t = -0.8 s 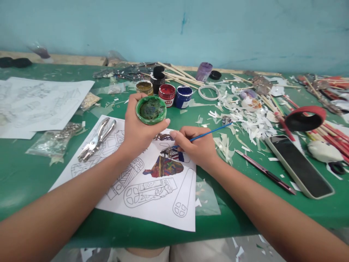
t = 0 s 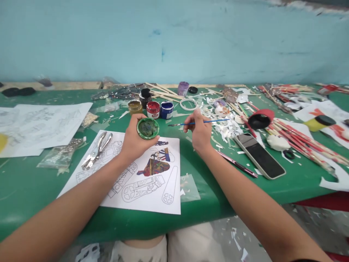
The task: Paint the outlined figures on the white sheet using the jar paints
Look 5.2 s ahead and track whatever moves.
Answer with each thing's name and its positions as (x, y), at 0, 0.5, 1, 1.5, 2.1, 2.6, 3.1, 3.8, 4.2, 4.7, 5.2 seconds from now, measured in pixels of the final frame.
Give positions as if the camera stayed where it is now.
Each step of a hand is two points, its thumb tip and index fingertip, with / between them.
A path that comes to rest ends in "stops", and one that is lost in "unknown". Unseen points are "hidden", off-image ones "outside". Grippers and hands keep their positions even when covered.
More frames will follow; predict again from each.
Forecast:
left hand: (157, 136)/(146, 121) (158, 138)/(155, 120) (157, 141)/(159, 121) (157, 142)/(160, 122) (157, 141)/(158, 120) (156, 144)/(160, 122) (156, 143)/(159, 121) (157, 136)/(152, 116) stops
right hand: (196, 106)/(188, 124) (185, 116)/(181, 130) (168, 127)/(172, 138) (172, 125)/(175, 136) (165, 134)/(170, 134) (168, 129)/(174, 134) (167, 131)/(171, 140) (195, 118)/(189, 138) (176, 127)/(182, 142) (174, 129)/(183, 142) (173, 130)/(183, 143)

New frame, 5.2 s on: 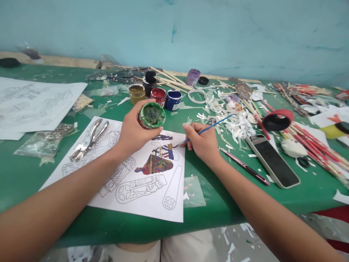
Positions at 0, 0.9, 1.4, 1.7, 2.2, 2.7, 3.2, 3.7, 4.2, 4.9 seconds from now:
left hand: (162, 127)/(156, 103) (162, 128)/(156, 104) (162, 127)/(157, 103) (162, 127)/(157, 103) (163, 127)/(157, 103) (162, 126)/(157, 103) (162, 127)/(157, 103) (162, 128)/(157, 103) (162, 127)/(157, 103) (161, 121)/(149, 97)

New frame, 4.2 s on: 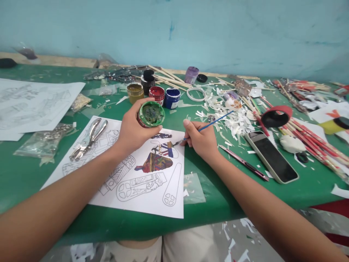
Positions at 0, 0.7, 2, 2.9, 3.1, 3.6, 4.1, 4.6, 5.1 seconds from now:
left hand: (161, 126)/(155, 102) (159, 119)/(148, 95) (159, 117)/(143, 93) (157, 120)/(145, 95) stops

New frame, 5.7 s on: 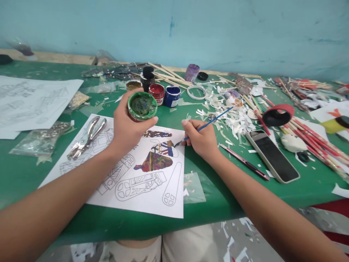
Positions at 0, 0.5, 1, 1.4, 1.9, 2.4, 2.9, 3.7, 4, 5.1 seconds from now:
left hand: (158, 119)/(145, 92) (159, 119)/(145, 92) (160, 118)/(144, 92) (162, 117)/(145, 92) (159, 118)/(144, 92) (157, 119)/(145, 92) (158, 131)/(159, 103) (160, 131)/(160, 103) (160, 131)/(159, 102) (159, 130)/(157, 102)
right hand: (180, 120)/(191, 138) (180, 120)/(190, 138) (181, 120)/(190, 138) (180, 119)/(190, 138) (182, 120)/(190, 139) (194, 109)/(197, 131) (199, 80)/(185, 115) (185, 93)/(174, 120) (190, 98)/(176, 121) (179, 107)/(172, 130)

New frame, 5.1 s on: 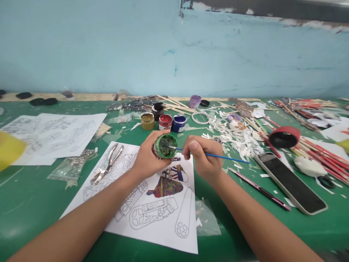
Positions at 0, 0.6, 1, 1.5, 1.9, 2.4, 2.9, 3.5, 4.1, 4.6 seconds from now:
right hand: (190, 142)/(185, 159) (191, 139)/(186, 157) (185, 144)/(182, 160) (179, 145)/(177, 149) (178, 151)/(178, 151) (186, 143)/(186, 145) (204, 146)/(204, 164) (198, 146)/(204, 164) (201, 145)/(207, 166) (201, 146)/(206, 165)

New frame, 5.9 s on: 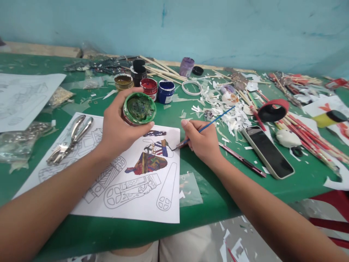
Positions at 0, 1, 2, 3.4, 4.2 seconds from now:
right hand: (178, 117)/(189, 139) (180, 116)/(190, 140) (179, 118)/(190, 140) (176, 126)/(189, 145) (177, 125)/(190, 145)

